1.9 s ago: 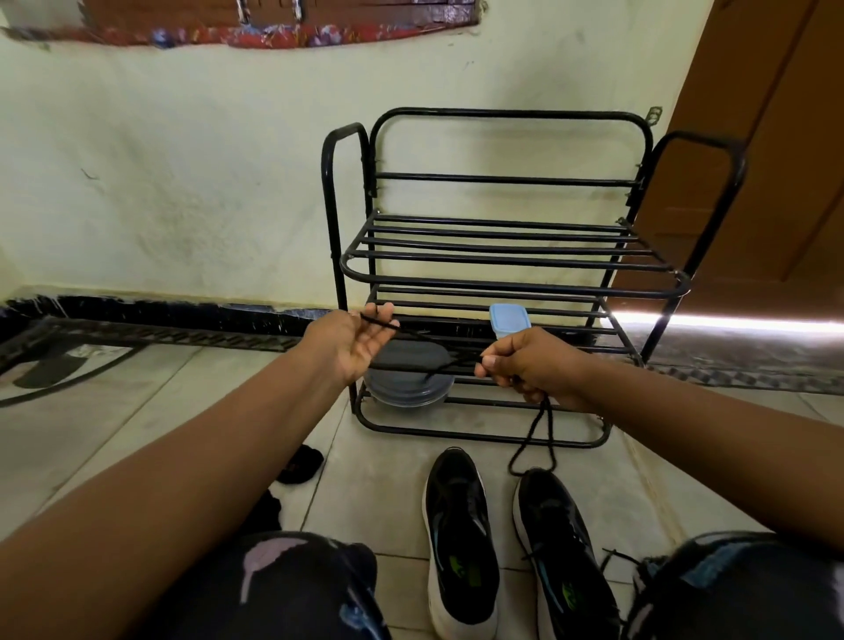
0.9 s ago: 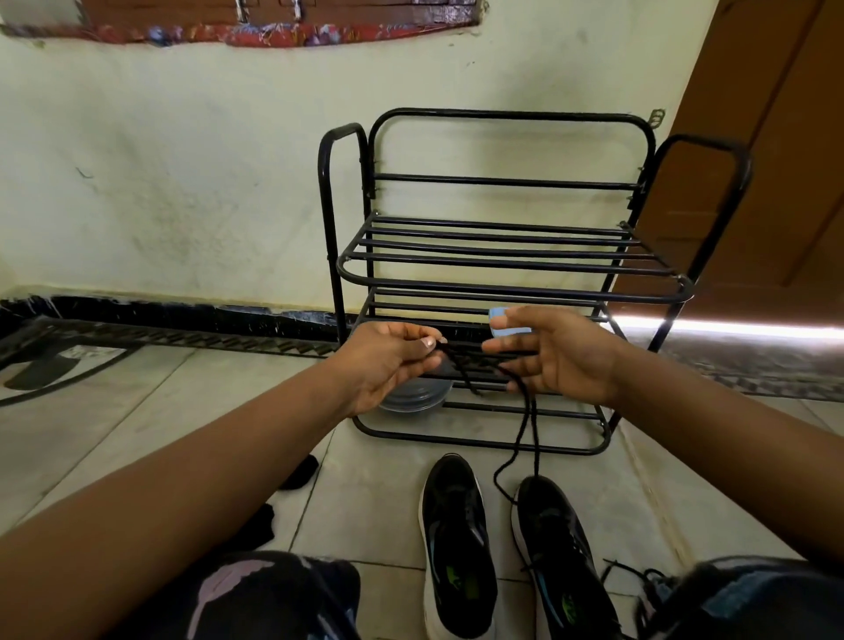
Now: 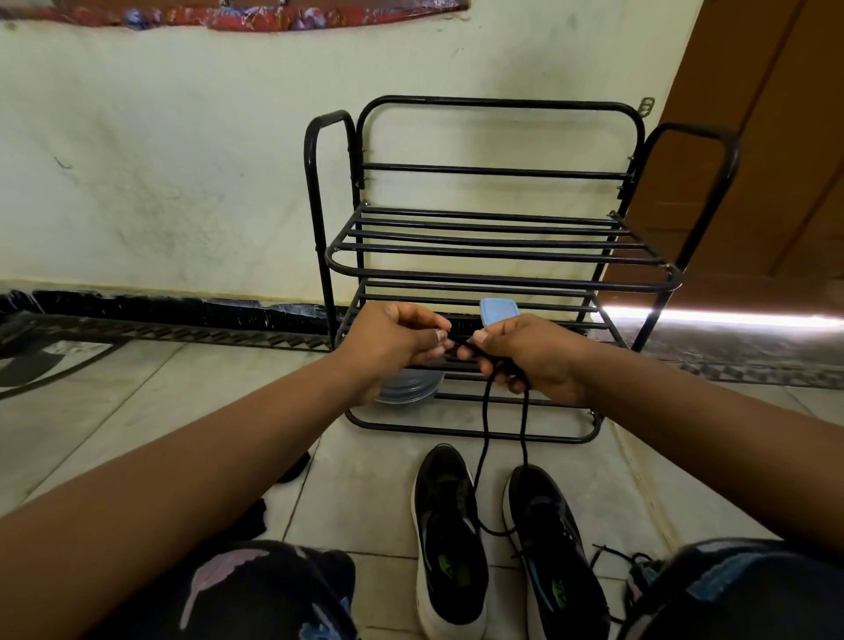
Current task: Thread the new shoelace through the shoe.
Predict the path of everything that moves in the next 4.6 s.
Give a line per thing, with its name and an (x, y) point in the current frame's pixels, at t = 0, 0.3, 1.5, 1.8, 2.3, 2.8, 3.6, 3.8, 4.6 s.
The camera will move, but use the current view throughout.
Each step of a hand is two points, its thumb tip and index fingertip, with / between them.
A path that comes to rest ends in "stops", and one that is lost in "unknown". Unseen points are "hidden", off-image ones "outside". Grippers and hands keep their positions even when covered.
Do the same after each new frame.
black shoelace: (508, 376) (514, 406) (527, 402) (472, 346) (449, 363) (436, 361) (430, 374) (424, 374) (358, 475)
left hand: (440, 336)/(448, 331) (447, 336)/(450, 328) (374, 309)/(381, 294) (355, 307)/(368, 304) (433, 340)/(440, 353) (343, 342)/(340, 343) (416, 352)/(419, 372) (407, 353)/(408, 372) (381, 382)/(391, 393)
right hand: (474, 332)/(462, 359) (458, 335)/(451, 351) (479, 324)/(474, 348) (492, 335)/(491, 355) (455, 342)/(462, 367) (516, 350)/(522, 375) (487, 369)/(486, 391) (499, 372)/(496, 390) (433, 406)/(440, 422)

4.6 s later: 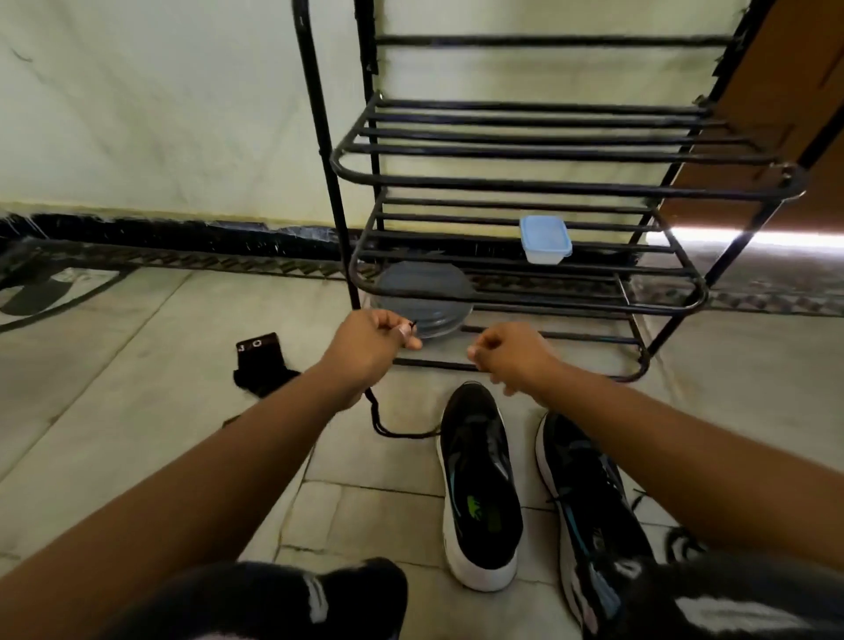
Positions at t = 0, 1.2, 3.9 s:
black shoelace: (380, 425) (416, 430) (438, 483)
black sneaker with white sole: (479, 484) (486, 517) (485, 517)
left hand: (404, 319)/(416, 332) (454, 459)/(457, 462) (476, 425)/(471, 416)
right hand: (466, 347)/(473, 365) (463, 492)/(480, 498) (480, 505)/(490, 468)

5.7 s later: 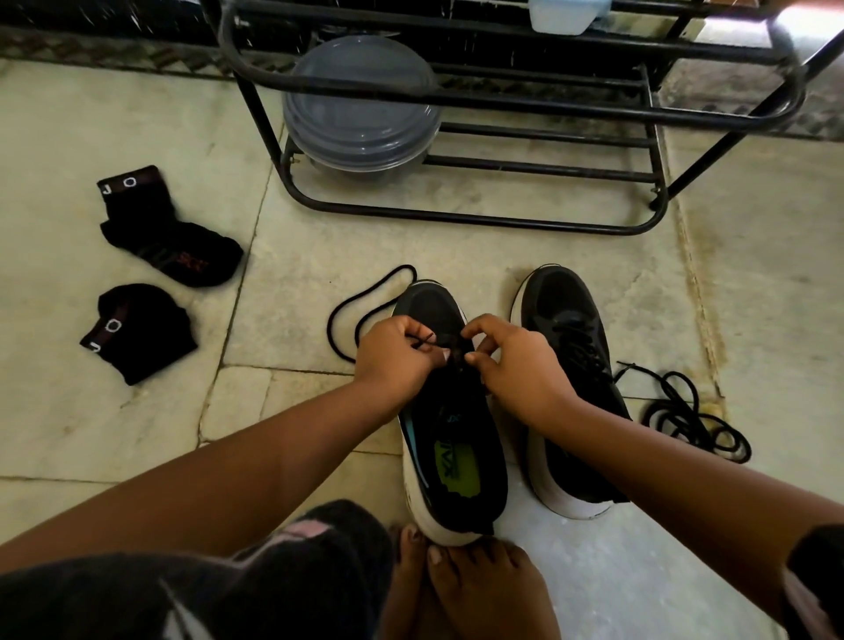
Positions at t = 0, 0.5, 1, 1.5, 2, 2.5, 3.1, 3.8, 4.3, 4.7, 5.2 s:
black shoelace: (363, 301) (357, 309) (386, 325) hidden hidden hidden hidden hidden (565, 186) (458, 260) (393, 351)
black sneaker with white sole: (451, 412) (448, 417) (448, 384) stops
left hand: (451, 351)/(434, 339) (456, 345)/(462, 336) (385, 209)/(416, 215) unknown
right hand: (468, 348)/(461, 338) (469, 320)/(458, 329) (518, 181)/(507, 200) unknown

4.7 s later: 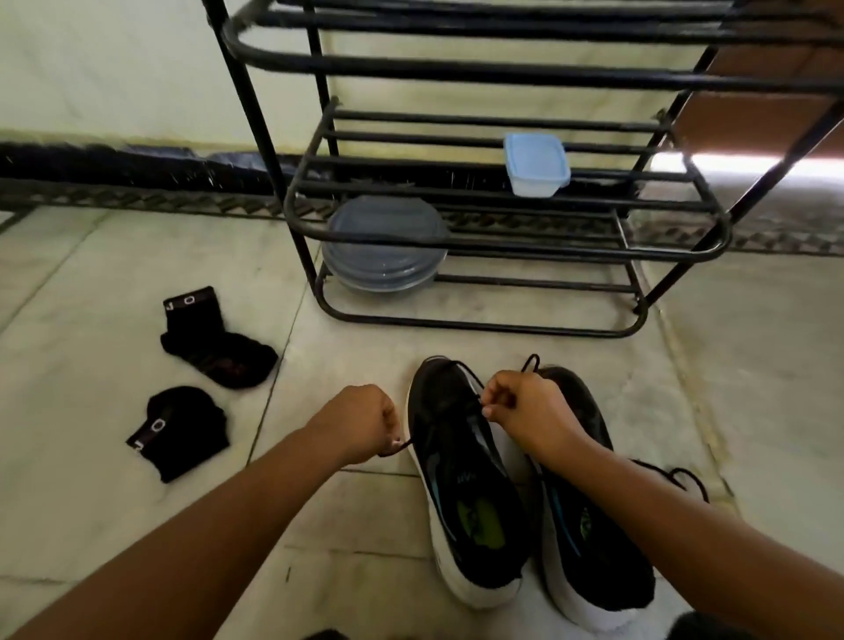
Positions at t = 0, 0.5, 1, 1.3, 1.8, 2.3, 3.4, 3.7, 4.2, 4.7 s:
black shoelace: (464, 369) (408, 452) (408, 442) (394, 481) (407, 477) (491, 425) (482, 376) stops
left hand: (389, 442)/(395, 443) (353, 476)/(349, 466) (392, 454)/(381, 457) (390, 444)/(383, 423) (440, 389)/(462, 385) (435, 431)/(433, 428) (437, 429)/(433, 435) (438, 436)/(433, 440) (435, 424)/(435, 417) (441, 434)/(442, 428)
right hand: (485, 406)/(481, 406) (483, 421)/(475, 392) (493, 463)/(490, 442) (498, 447)/(495, 413) (481, 419)/(475, 404) (491, 373)/(484, 367) (457, 444)/(443, 433) (452, 441)/(442, 436) stops

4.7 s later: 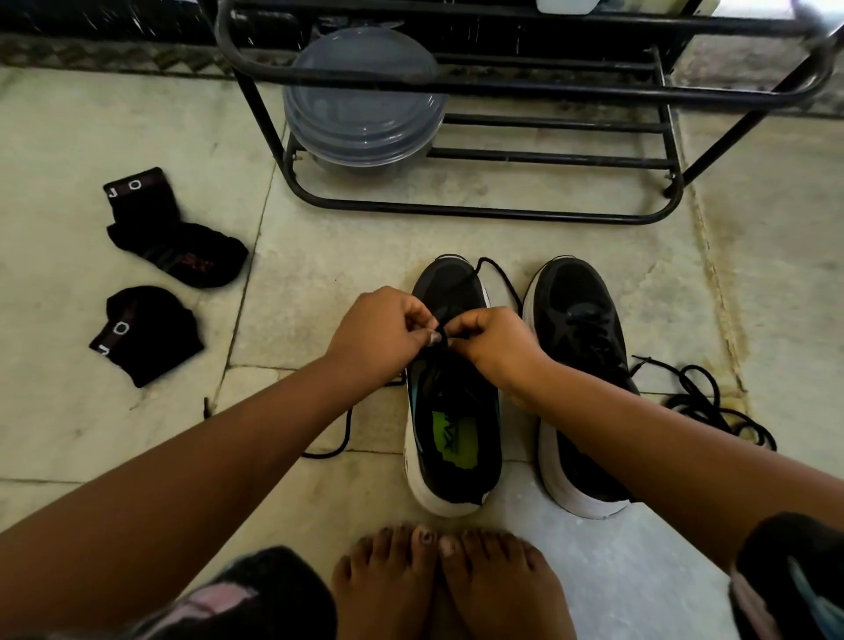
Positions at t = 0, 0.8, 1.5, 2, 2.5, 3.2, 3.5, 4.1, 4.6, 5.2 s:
black shoelace: (488, 264) (453, 311) (481, 356) (461, 418) (446, 464) (428, 348) (408, 333) (408, 304) (469, 285) (463, 288)
black sneaker with white sole: (452, 385) (448, 426) (451, 435) (455, 435) (453, 429) (460, 442) (460, 442) (460, 442) (464, 433) (461, 423)
left hand: (437, 329)/(437, 323) (454, 398)/(438, 351) (437, 397)/(431, 363) (445, 400)/(423, 343) (449, 394)/(425, 390) (424, 289)/(442, 297) (363, 261)/(374, 256) unknown
right hand: (444, 336)/(435, 332) (456, 348)/(453, 356) (506, 366)/(504, 396) unknown

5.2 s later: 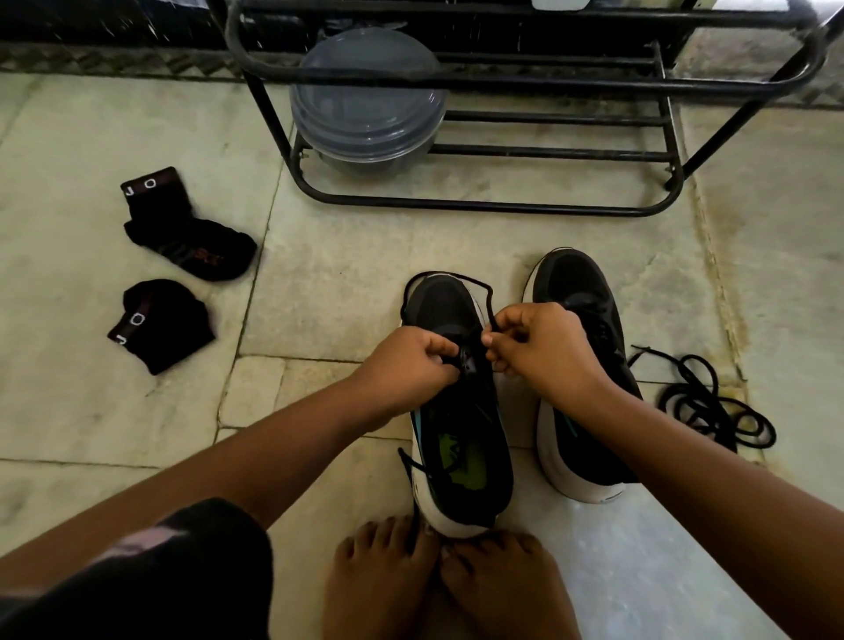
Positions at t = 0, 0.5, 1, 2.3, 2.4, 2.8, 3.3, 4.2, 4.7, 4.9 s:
black shoelace: (462, 277) (458, 275) (458, 276) (458, 282) (461, 282) (485, 297) (440, 341) (408, 391) (423, 397) (417, 395)
left hand: (459, 366)/(462, 342) (461, 366)/(461, 338) (462, 356)/(462, 339) (459, 360)/(468, 351) (463, 357)/(473, 356) (468, 356)/(478, 357) (381, 300)/(376, 301) (392, 315)/(401, 340) (418, 397)/(375, 424) (401, 403)/(363, 428)
right hand: (485, 332)/(483, 340) (481, 327)/(478, 335) (484, 327)/(481, 335) (470, 344)/(473, 349) (463, 347)/(472, 348) (465, 379)/(483, 360) (465, 382)/(482, 359) (466, 386)/(482, 337) stops

